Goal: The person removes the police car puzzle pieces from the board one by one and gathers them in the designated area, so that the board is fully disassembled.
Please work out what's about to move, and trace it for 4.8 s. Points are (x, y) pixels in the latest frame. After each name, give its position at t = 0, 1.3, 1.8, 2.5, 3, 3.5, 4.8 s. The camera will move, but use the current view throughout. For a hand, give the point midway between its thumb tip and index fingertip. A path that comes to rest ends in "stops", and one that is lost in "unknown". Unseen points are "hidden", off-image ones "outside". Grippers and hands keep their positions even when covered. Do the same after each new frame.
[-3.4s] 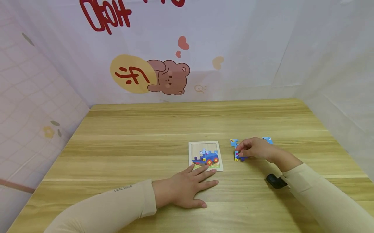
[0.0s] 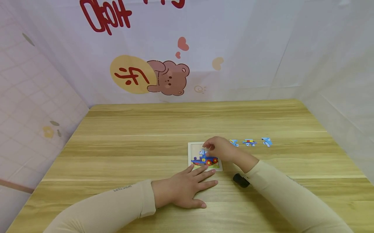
blue puzzle piece with cartoon driver and yellow badge: (203, 155) (203, 155) (203, 154) (203, 153) (207, 148) (225, 145) (254, 155)
right hand: (205, 152) (202, 154) (202, 153) (203, 151) (209, 144) (227, 142) (253, 151)

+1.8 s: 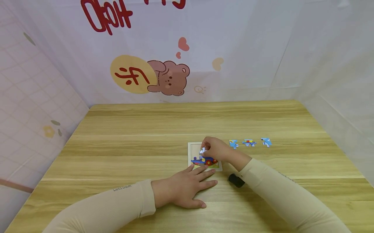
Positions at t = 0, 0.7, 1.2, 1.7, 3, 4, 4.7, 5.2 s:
blue puzzle piece with cartoon driver and yellow badge: (203, 154) (203, 153) (207, 148) (225, 145) (254, 155) stops
right hand: (202, 153) (203, 151) (209, 144) (227, 142) (253, 151) (252, 154) (252, 155) (246, 147)

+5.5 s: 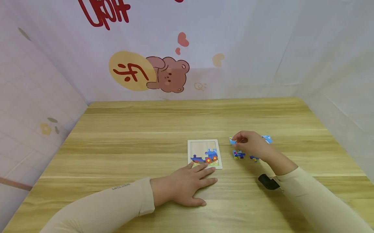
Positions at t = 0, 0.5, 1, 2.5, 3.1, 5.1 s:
blue puzzle piece with car rear: (212, 153) (212, 153) (210, 153) (210, 153) (210, 150) (267, 147)
right hand: (234, 144) (219, 148) (211, 152) (211, 151) (212, 148) (267, 145)

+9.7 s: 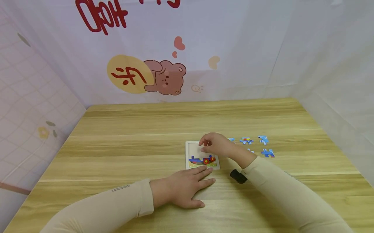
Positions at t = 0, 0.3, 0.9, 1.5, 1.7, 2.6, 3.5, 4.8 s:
blue and yellow corner puzzle piece with front bumper: (193, 162) (193, 162) (193, 162) (193, 162) (193, 162) (193, 162) (214, 147) (241, 166)
right hand: (201, 150) (197, 155) (195, 161) (194, 160) (194, 159) (194, 161) (216, 145) (243, 164)

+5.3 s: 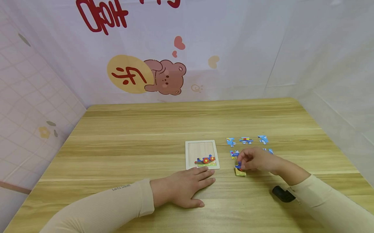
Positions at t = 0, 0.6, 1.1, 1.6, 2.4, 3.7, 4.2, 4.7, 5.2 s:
right hand: (240, 167) (239, 169) (240, 170) (240, 170) (235, 164) (201, 162) (201, 164) (201, 165) (201, 161)

